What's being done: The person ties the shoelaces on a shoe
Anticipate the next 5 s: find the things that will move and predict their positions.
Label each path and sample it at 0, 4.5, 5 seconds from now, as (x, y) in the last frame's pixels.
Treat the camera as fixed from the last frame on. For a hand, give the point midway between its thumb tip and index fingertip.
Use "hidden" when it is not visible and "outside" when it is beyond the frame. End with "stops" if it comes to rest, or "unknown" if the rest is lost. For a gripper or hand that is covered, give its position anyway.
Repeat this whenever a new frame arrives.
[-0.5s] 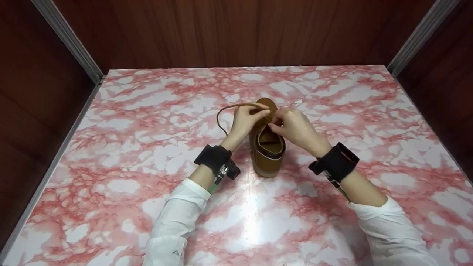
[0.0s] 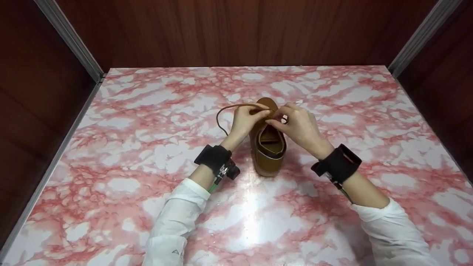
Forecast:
brown shoelace: (262, 110) (270, 119) (270, 116)
right hand: (277, 118) (297, 96) (310, 96)

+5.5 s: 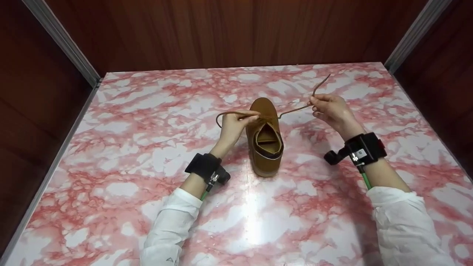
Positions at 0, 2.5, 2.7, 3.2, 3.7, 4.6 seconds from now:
left hand: (259, 113) (251, 118) (251, 119) (249, 119) (247, 119) (244, 119)

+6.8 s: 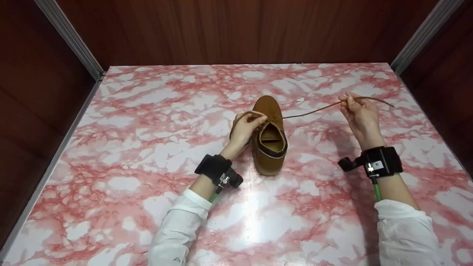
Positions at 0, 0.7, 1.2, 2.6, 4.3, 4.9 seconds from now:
brown shoelace: (273, 117) (273, 118) (271, 118) (256, 112) (259, 110) (264, 108)
left hand: (267, 115) (267, 115) (267, 114) (269, 114) (273, 111) (276, 106)
right hand: (355, 96) (324, 73) (284, 79) (243, 101) (270, 81) (274, 100)

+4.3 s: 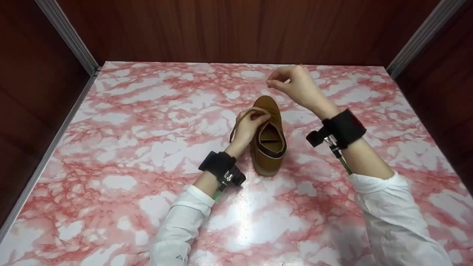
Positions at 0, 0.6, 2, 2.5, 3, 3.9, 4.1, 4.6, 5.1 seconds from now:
left hand: (272, 111) (276, 107) (266, 124) unknown
right hand: (272, 81) (275, 101) (276, 102) stops

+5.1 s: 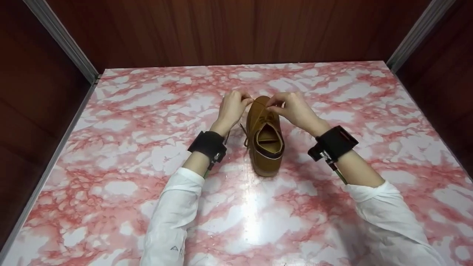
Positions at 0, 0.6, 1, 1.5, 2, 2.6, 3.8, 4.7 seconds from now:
brown shoelace: (263, 110) (263, 111) (264, 114) (268, 116) (266, 123) (268, 123) (268, 120) (268, 117)
left hand: (257, 98) (256, 98) (263, 109) (280, 125) (293, 150) (303, 164) (269, 115) (272, 112)

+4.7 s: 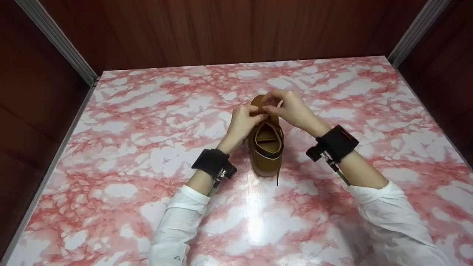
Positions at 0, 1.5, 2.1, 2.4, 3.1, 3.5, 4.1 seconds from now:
right hand: (268, 103) (286, 117) (283, 122) (283, 123) (286, 121) (286, 119) (279, 120)

